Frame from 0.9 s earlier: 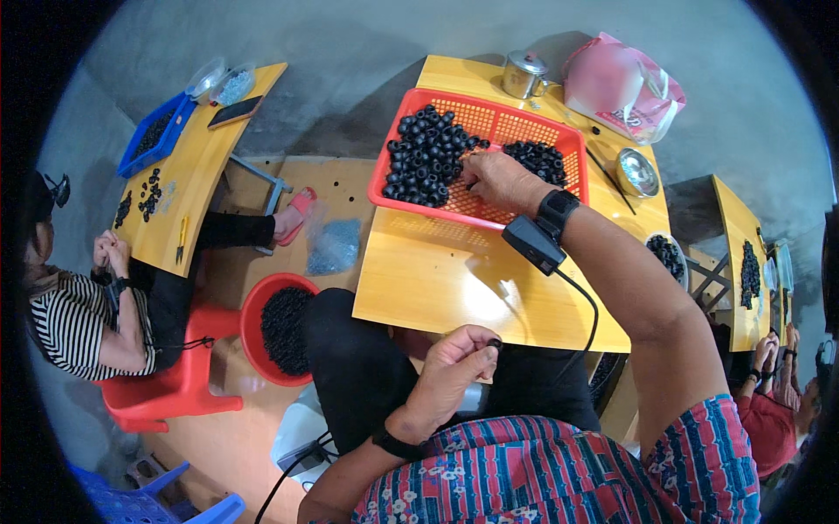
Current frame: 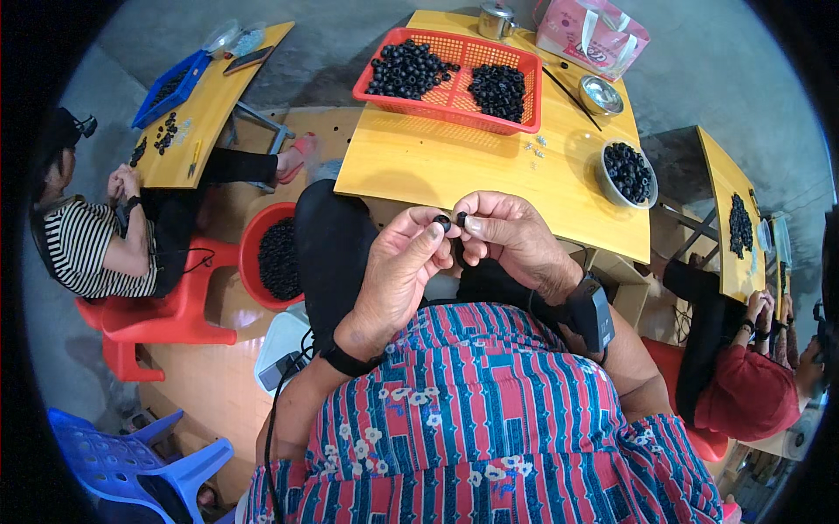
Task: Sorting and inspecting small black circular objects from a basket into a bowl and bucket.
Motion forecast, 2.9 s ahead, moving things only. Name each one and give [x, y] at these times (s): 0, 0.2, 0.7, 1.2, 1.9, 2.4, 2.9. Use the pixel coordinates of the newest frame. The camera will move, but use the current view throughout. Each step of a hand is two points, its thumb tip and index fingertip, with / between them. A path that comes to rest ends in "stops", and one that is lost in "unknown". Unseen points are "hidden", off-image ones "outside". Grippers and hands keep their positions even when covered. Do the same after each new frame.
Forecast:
small black ring piece: [461, 219] [465, 222] [481, 214] hidden hidden hidden [456, 222]
left hand: [433, 227]/[442, 217] [434, 229]/[445, 218] [431, 233]/[446, 225] [432, 237]/[443, 232] [435, 240]/[446, 233] [435, 235]/[445, 226] [445, 237]/[451, 235]
right hand: [470, 220]/[457, 221] [472, 222]/[461, 224] [490, 219]/[488, 207] [529, 195]/[518, 197] [533, 169]/[540, 170] [524, 177]/[527, 174] [477, 231]/[473, 216]

